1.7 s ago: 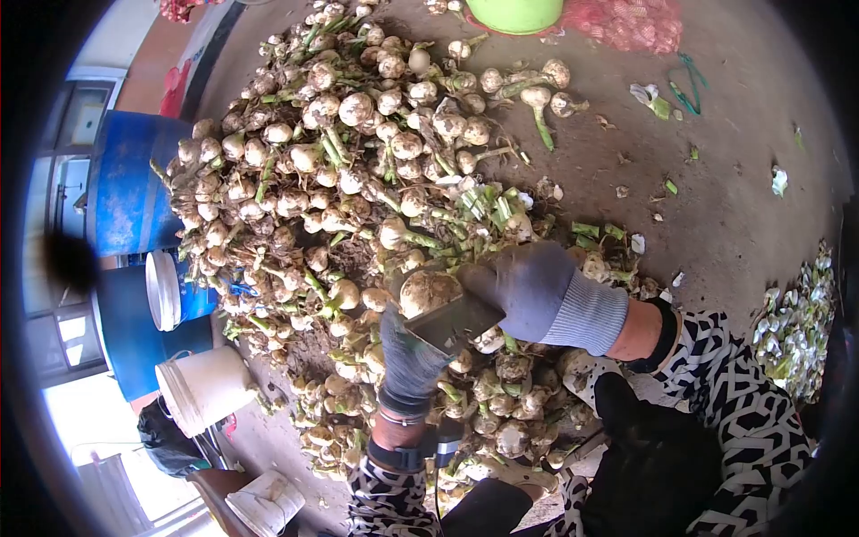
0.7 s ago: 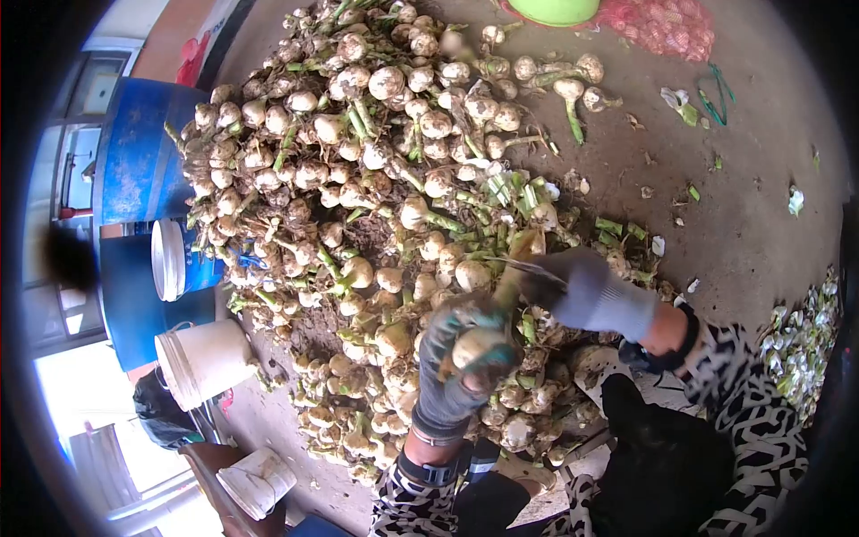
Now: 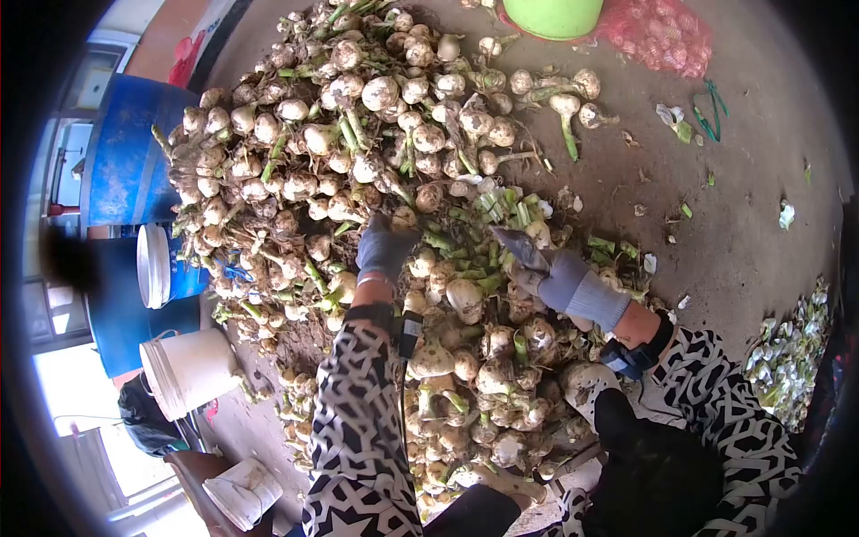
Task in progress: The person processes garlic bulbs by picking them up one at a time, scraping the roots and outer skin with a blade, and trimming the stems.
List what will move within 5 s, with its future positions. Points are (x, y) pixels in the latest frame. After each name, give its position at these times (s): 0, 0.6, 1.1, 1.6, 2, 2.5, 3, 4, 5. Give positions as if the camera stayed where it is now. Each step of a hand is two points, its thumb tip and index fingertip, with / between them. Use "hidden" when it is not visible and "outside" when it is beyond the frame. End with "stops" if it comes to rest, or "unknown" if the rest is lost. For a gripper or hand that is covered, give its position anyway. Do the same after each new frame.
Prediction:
wide metal blade knife: (517, 246) (484, 306) (505, 331) (524, 354) (575, 244) (543, 243) (535, 236) hidden (542, 228)
garlic bulb: (403, 220) (479, 289) (607, 385) (524, 335) (528, 325) (428, 347) hidden hidden hidden
garlic bulb: (429, 197) (429, 197) (429, 197) (429, 197) (429, 197) (429, 197) (438, 193) (528, 352) hidden
left hand: (416, 231)/(387, 221) (481, 342)/(436, 256) (589, 410)/(538, 301) (557, 369)/(495, 297) (554, 369)/(498, 282) (457, 332)/(458, 316) (451, 209)/(426, 182) (519, 361)/(515, 298) (341, 236)/(339, 225)
right hand: (514, 277)/(524, 285) (527, 294)/(522, 267) (555, 261)/(557, 255) (549, 318)/(543, 295) (549, 297)/(539, 288) (539, 271)/(550, 266) (530, 262)/(535, 256) (546, 259)/(546, 239) (540, 255)/(555, 258)

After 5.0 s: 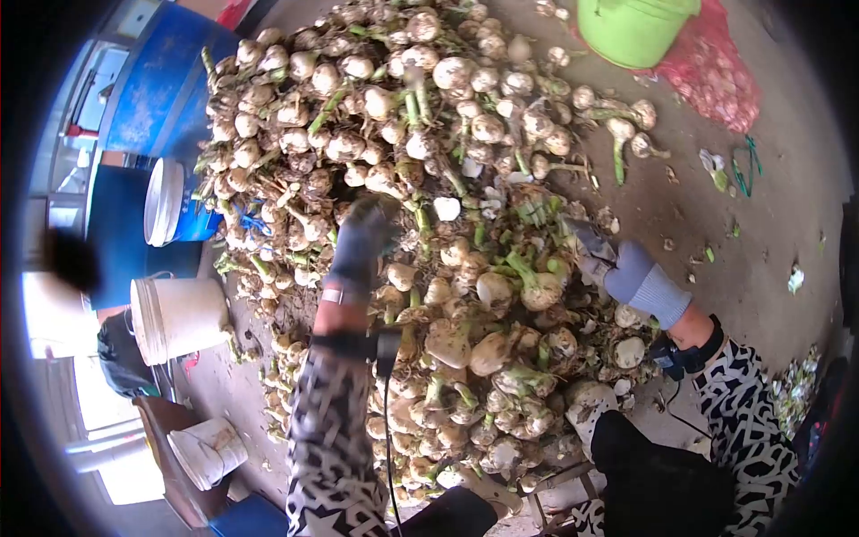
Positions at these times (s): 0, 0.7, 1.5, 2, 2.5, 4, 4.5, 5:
wide metal blade knife: (589, 240) (506, 258) (601, 224) (586, 293) (534, 250) (581, 239) (546, 345) (593, 174)
garlic bulb: hidden (417, 224) (519, 327) (499, 343) (496, 298) hidden hidden hidden
garlic bulb: hidden hidden hidden hidden hidden (502, 282) (523, 308) (502, 297)
blue plastic string: hidden hidden hidden hidden hidden (539, 215) (575, 245) (575, 245)
left hand: (386, 205)/(383, 194) (445, 257)/(434, 203) (563, 390)/(520, 275) (500, 350)/(502, 303) (382, 218)/(374, 189) (552, 332)/(502, 232) (565, 343)/(529, 281) (539, 337)/(500, 270)
right hand: (584, 265)/(594, 272) (527, 260)/(526, 251) (578, 267)/(572, 261) (575, 292)/(572, 282) (535, 282)/(538, 279) (553, 274)/(545, 279) (589, 316)/(585, 297) (588, 191)/(599, 196)

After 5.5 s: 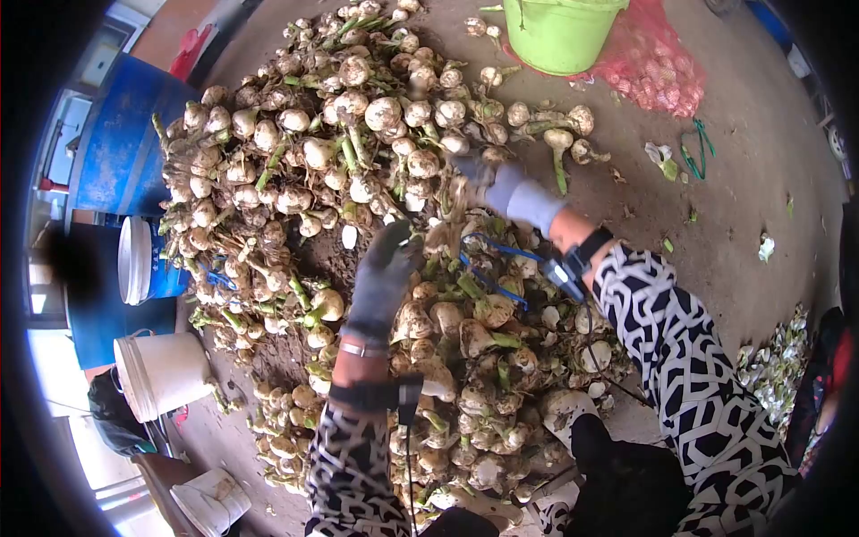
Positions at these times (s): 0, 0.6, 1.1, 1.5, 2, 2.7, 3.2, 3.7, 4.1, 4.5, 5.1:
wide metal blade knife: (470, 170) (516, 294) (497, 352) (546, 236) (514, 277) (534, 338) (548, 159) (538, 247) (512, 370) (542, 273) (538, 344)
garlic bulb: hidden (460, 297) (475, 328) (524, 372) (516, 367) (510, 418) hidden hidden hidden hidden hidden
garlic bulb: (558, 138) (558, 138) (558, 138) (558, 138) (558, 138) (558, 138) (558, 138) (457, 273) (465, 332) (522, 400) (494, 380)
left hand: (416, 246)/(412, 225) (438, 332)/(437, 271) (534, 358)/(453, 303) (569, 404)/(500, 330) (562, 405)/(491, 332) (513, 439)/(513, 389) (436, 406)/(432, 388) (482, 318)/(472, 277) (516, 388)/(464, 311) (555, 435)/(520, 349) (556, 428)/(518, 359)
right hand: (467, 194)/(470, 178) (535, 293)/(529, 277) (534, 336)/(517, 305) (559, 247)/(550, 236) (540, 283)/(544, 271) (545, 335)/(540, 322) (559, 176)/(567, 176) (519, 340)/(499, 321) (545, 351)/(533, 326) (547, 296)/(550, 283) (543, 343)/(546, 324)

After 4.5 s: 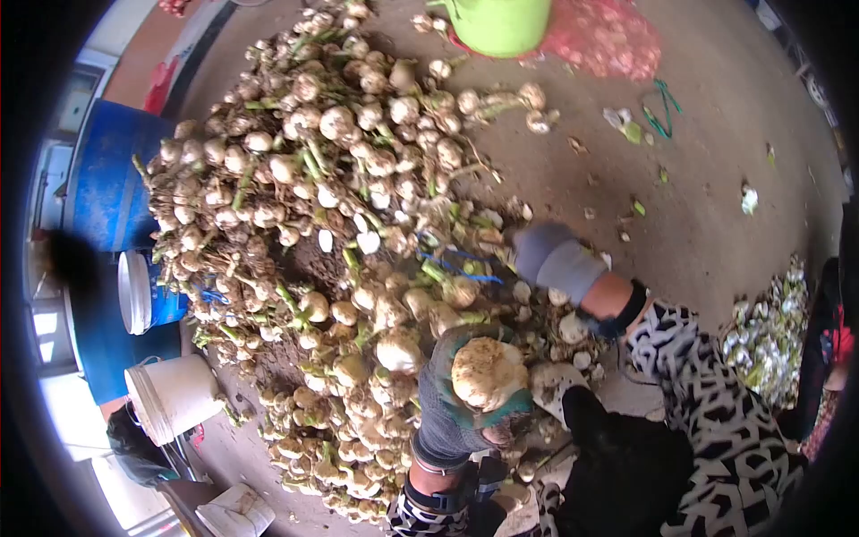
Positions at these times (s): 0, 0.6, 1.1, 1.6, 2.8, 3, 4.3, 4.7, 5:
wide metal blade knife: (499, 250) (494, 317) (507, 303) (552, 105) (503, 256) (504, 358) (499, 200) (439, 170) (490, 218)
garlic bulb: (489, 373) (461, 357) (463, 345) hidden hidden hidden hidden hidden hidden
garlic bulb: (538, 121) (538, 121) (538, 121) (538, 121) (488, 389) (450, 350) (395, 387) hidden hidden
left hand: (500, 401)/(463, 321) (505, 395)/(467, 332) (499, 365)/(453, 312) (395, 382)/(388, 369) (529, 406)/(484, 339) (502, 367)/(451, 314) (430, 393)/(421, 363) (402, 327)/(393, 313) (466, 267)/(440, 214)
right hand: (506, 271)/(509, 258) (499, 316)/(499, 296) (497, 328)/(485, 321) (543, 133)/(554, 133) (526, 278)/(524, 282) (505, 351)/(504, 336) (504, 212)/(506, 203) (448, 183)/(461, 175) (479, 250)/(467, 220)

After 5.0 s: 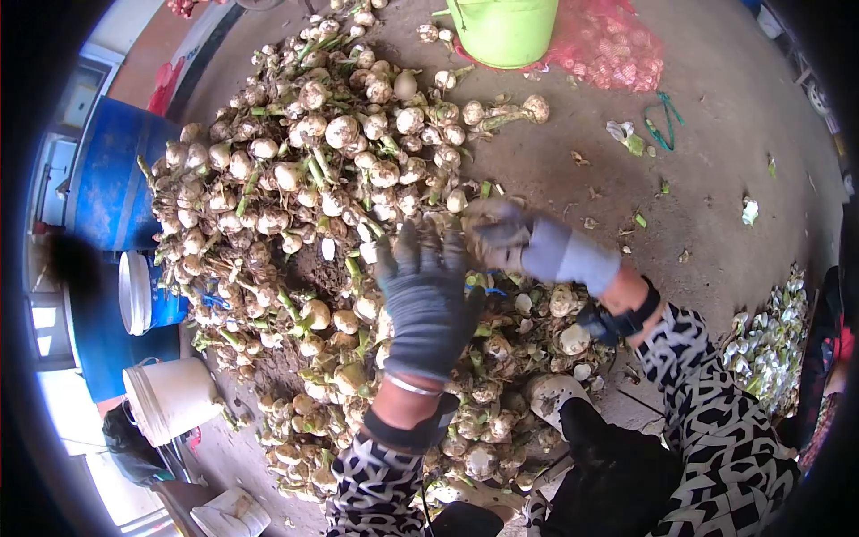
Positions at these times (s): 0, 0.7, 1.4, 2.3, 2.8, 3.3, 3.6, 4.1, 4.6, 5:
wide metal blade knife: (494, 231) (481, 338) (526, 280) (455, 161) (425, 184) (452, 320) (455, 334) (461, 333) (519, 313) (522, 295)
garlic bulb: (463, 244) (457, 319) (461, 353) hidden hidden hidden hidden hidden hidden hidden
garlic bulb: hidden hidden hidden hidden hidden (407, 281) (421, 317) (442, 327) (467, 343) (462, 375)
left hand: (469, 279)/(445, 227) (502, 333)/(457, 298) (483, 368)/(465, 322) (407, 278)/(409, 264) (410, 280)/(412, 272) (421, 320)/(410, 284) (450, 361)/(413, 288) (475, 354)/(437, 310) (491, 372)/(449, 310) (461, 373)/(477, 353)
right hand: (483, 263)/(471, 233) (503, 315)/(494, 291) (504, 315)/(504, 311) (460, 190)/(472, 186) (443, 190)/(453, 180) (440, 320)/(437, 313) (488, 321)/(471, 299) (479, 315)/(471, 295) (507, 333)/(487, 316) (526, 308)/(523, 297)

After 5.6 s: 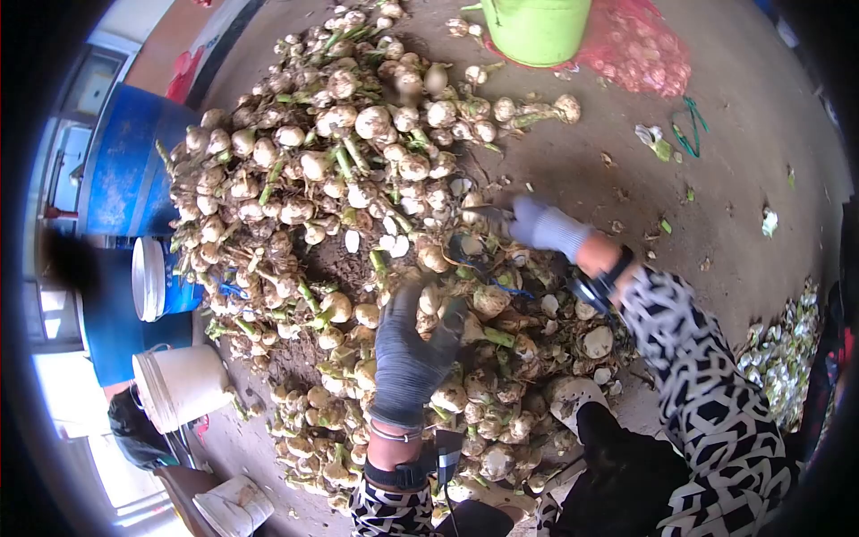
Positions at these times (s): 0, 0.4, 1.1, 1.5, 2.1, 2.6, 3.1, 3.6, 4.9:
wide metal blade knife: (491, 215) (533, 313) (527, 267) (559, 291) (447, 177) (433, 237) (430, 331) (495, 261) (499, 251)
garlic bulb: (472, 207) (469, 325) (521, 337) (498, 335) hidden hidden hidden hidden hidden
garlic bulb: hidden hidden hidden hidden hidden (426, 276) (405, 311) (453, 338) hidden
left hand: (463, 318)/(441, 283) (505, 333)/(467, 287) (536, 377)/(501, 305) (513, 349)/(490, 307) (473, 355)/(464, 323) (430, 280)/(396, 231) (447, 346)/(385, 289) (489, 362)/(451, 312) (390, 260)/(375, 250)
right hand: (496, 229)/(495, 221) (534, 324)/(516, 304) (538, 297)/(524, 290) (541, 311)/(538, 305) (443, 197)/(449, 178) (433, 260)/(417, 234) (470, 306)/(446, 291) (497, 302)/(483, 299) (498, 276)/(509, 279)

